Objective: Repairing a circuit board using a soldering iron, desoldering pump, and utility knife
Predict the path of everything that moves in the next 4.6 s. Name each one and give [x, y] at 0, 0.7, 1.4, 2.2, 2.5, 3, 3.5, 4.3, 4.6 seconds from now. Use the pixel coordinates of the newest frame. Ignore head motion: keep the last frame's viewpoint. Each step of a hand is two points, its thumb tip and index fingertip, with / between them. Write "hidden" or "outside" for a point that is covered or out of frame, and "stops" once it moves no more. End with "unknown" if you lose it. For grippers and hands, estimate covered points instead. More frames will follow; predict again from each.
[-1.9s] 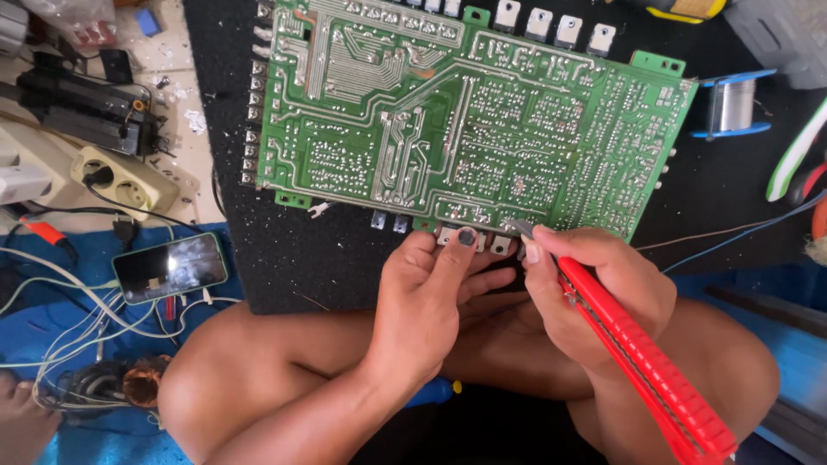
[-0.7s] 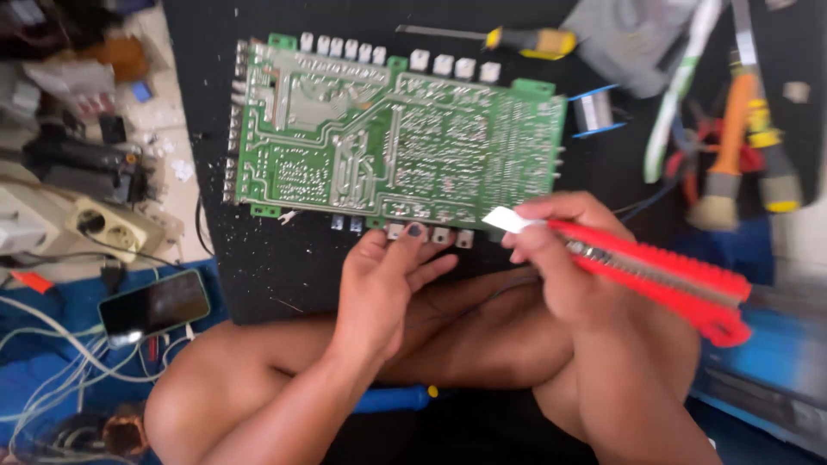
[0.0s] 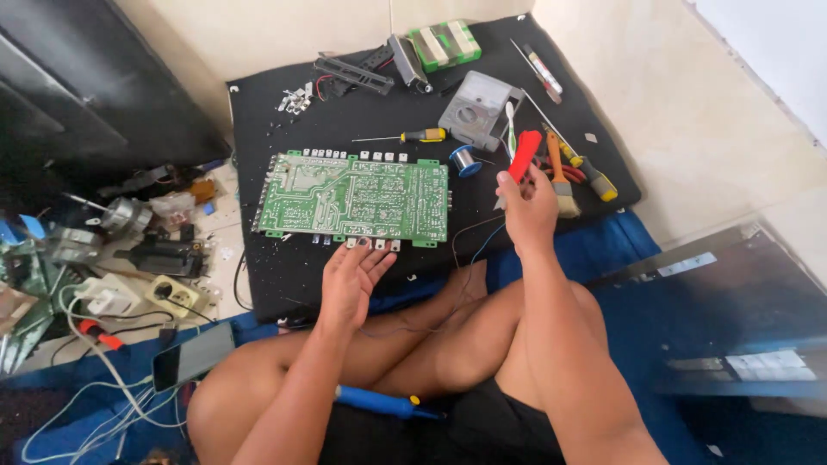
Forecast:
green circuit board: [353, 198] [357, 198] [347, 197] [345, 212] [342, 203] [346, 200] stops
green and white toothbrush: [510, 127] [510, 127] [506, 128] [489, 146] [430, 220] [408, 229] [406, 244] [421, 234] [421, 249]
right hand: [503, 175]/[522, 168] [541, 176]/[548, 174] [488, 156]/[500, 157] [484, 163]/[482, 151] [437, 228]/[434, 217] [411, 226]/[402, 220] [409, 237]/[396, 228] [417, 222]/[408, 213] [416, 229]/[406, 219]

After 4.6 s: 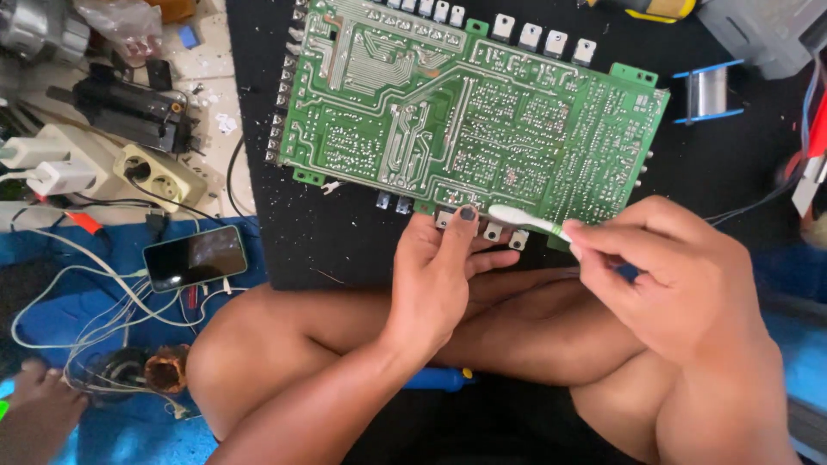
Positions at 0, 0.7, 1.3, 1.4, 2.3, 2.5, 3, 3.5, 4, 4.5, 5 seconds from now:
green circuit board: [470, 121] [459, 122] [478, 124] [468, 124] [429, 143] [443, 152] [438, 126] [431, 123] [426, 122] [440, 132] [435, 133]
green and white toothbrush: [561, 231] outside [826, 124] stops
left hand: [465, 215]/[472, 221] [469, 217]/[473, 222] [444, 237]/[422, 198] [422, 238]/[399, 191] [293, 179]/[331, 156] [300, 182]/[323, 145] [333, 189]/[312, 136] [341, 199]/[308, 138] [335, 194]/[304, 139] [348, 206]/[316, 146] [322, 228]/[295, 192]
right hand: [593, 237]/[584, 217] [811, 165]/outside [656, 178]/[707, 123] [636, 183]/[670, 136] [563, 254]/[574, 218] [551, 259]/[571, 257] [596, 202]/[595, 198] [606, 169]/[615, 148] [612, 164]/[635, 119] [619, 168]/[632, 134] [603, 189]/[611, 179]

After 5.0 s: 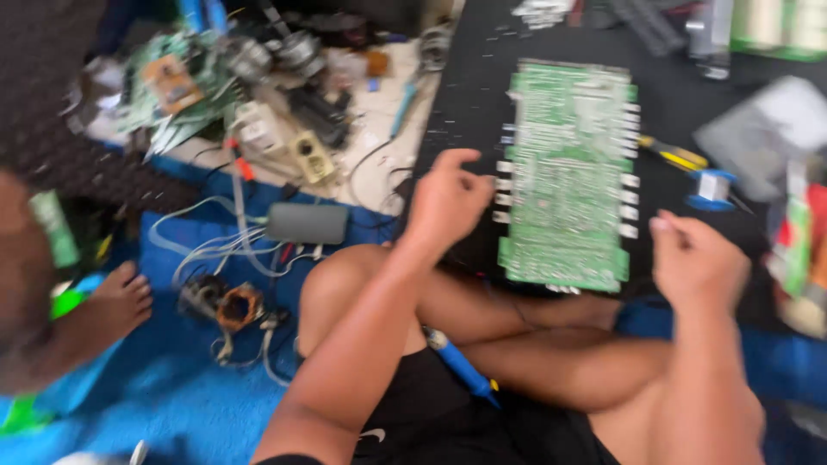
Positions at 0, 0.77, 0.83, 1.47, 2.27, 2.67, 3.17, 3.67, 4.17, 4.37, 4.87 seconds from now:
blue spool of solder wire: [712, 190] [697, 187] [701, 194] [723, 196] [672, 179] [603, 229] [659, 235] [663, 227] [590, 228] [594, 226] [581, 224]
light blue soldering iron: [408, 93] [408, 93] [408, 93] [400, 79] [391, 63] [360, 29] [689, 167] outside outside [767, 233] [721, 216]
left hand: [484, 183]/[471, 159] [451, 169]/[456, 156] [455, 166]/[459, 155] [416, 54]/[416, 41] [388, 90]/[378, 92] [384, 81]/[375, 82] [670, 239]/[657, 221] [681, 262]/[676, 250] [583, 241]/[605, 208] [607, 243]/[604, 194] [586, 249]/[609, 210]
right hand: [664, 225]/[669, 224] [689, 200]/[704, 205] [692, 206]/[706, 211] [718, 221]/[733, 219] [696, 183]/[698, 174] [616, 233]/[620, 211] [714, 256]/[709, 237] [782, 245]/[791, 267] outside [660, 275]/[731, 258] [640, 250]/[699, 248]

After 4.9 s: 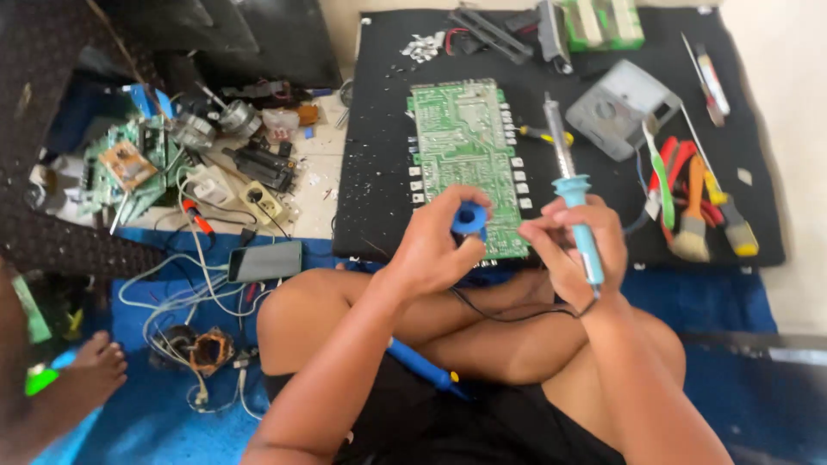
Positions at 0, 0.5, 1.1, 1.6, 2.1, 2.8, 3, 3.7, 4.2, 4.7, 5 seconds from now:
blue spool of solder wire: [469, 218] [384, 171] [385, 183] [395, 184] stops
light blue soldering iron: [571, 189] [592, 212] [572, 257] [551, 244] [538, 242] stops
left hand: [479, 239]/[486, 202] [401, 181]/[393, 158] [402, 191]/[392, 163] [408, 198]/[398, 157] stops
right hand: [523, 231]/[561, 218] [613, 229]/[618, 211] [592, 264]/[597, 250] [570, 247]/[572, 240] [553, 245]/[559, 237] stops

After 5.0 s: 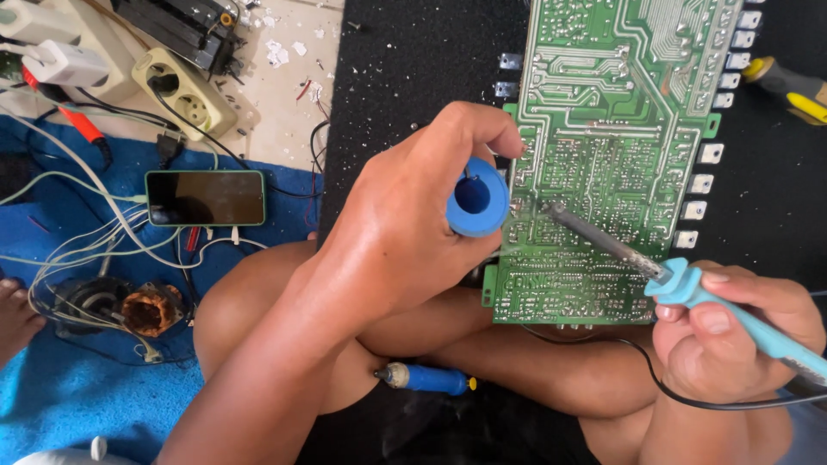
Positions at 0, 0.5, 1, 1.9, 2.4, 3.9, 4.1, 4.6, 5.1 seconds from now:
light blue soldering iron: [676, 282] [676, 280] [670, 282] [663, 280] [660, 279] [658, 281] [657, 281] [673, 283] [662, 282]
left hand: [491, 226]/[506, 147] [482, 223]/[503, 136] [487, 230]/[513, 144] [490, 231]/[518, 144] [491, 230]/[521, 146] [487, 239]/[519, 156] [492, 233]/[521, 154] [493, 226]/[512, 147] [489, 235]/[522, 156]
right hand: [715, 315]/[720, 292] [716, 308]/[722, 290] [708, 308]/[714, 291] [698, 307]/[707, 293] [693, 307]/[704, 294] [693, 306]/[704, 292] [692, 309]/[702, 293] [710, 311]/[724, 296] [696, 306]/[707, 294]

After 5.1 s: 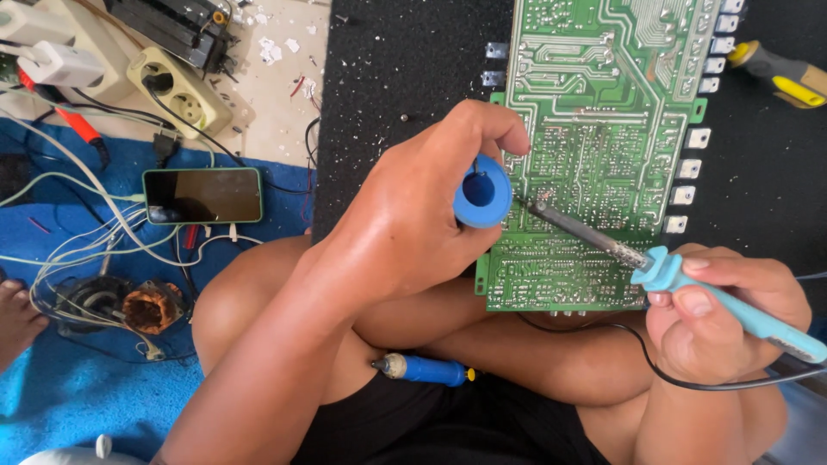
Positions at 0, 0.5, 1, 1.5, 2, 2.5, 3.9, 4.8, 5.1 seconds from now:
blue spool of solder wire: [482, 191] [485, 193] [480, 189] [481, 187] [486, 188] [486, 189] [423, 131] outside [183, 148]
light blue soldering iron: [659, 270] [654, 269] [654, 268] [659, 264] [654, 262] [654, 263] [703, 255] [775, 391] outside
left hand: [485, 223]/[514, 140] [485, 227]/[515, 146] [488, 221]/[515, 134] [486, 218]/[513, 132] [490, 219]/[515, 138] [493, 219]/[515, 136] [457, 142]/[434, 70] outside [254, 93]/[122, 84]
right hand: [693, 293]/[704, 280] [692, 293]/[700, 279] [689, 293]/[701, 279] [695, 290]/[708, 279] [691, 288]/[700, 273] [692, 288]/[701, 273] [752, 283]/[758, 267] outside outside

